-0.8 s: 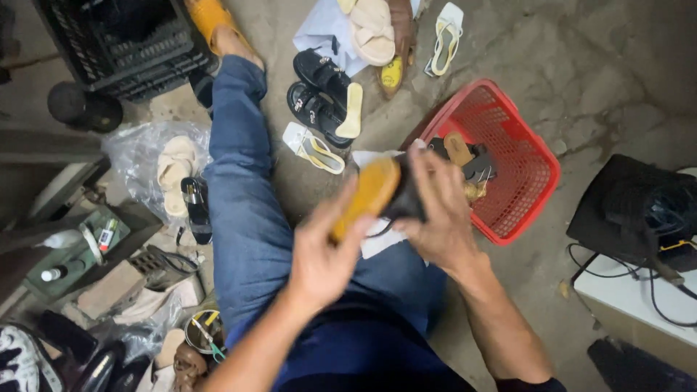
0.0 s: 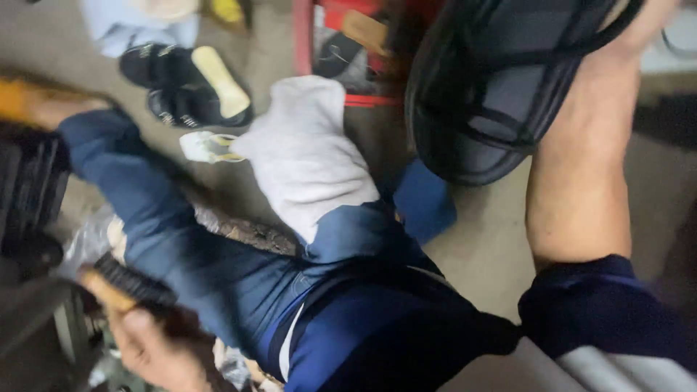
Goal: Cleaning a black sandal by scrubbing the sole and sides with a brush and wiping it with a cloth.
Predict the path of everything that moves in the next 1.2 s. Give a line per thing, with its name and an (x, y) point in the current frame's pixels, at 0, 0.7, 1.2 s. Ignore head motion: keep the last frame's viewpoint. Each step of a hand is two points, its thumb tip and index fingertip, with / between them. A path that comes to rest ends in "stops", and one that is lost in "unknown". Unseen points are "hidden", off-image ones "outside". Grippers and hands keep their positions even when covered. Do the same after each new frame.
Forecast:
wooden shoe brush: (129, 289) (135, 297) (141, 300)
black strappy sandal: (375, 202) (411, 195) (412, 189)
left hand: (140, 316)/(129, 294) (119, 317)/(155, 298) (121, 320)/(167, 302)

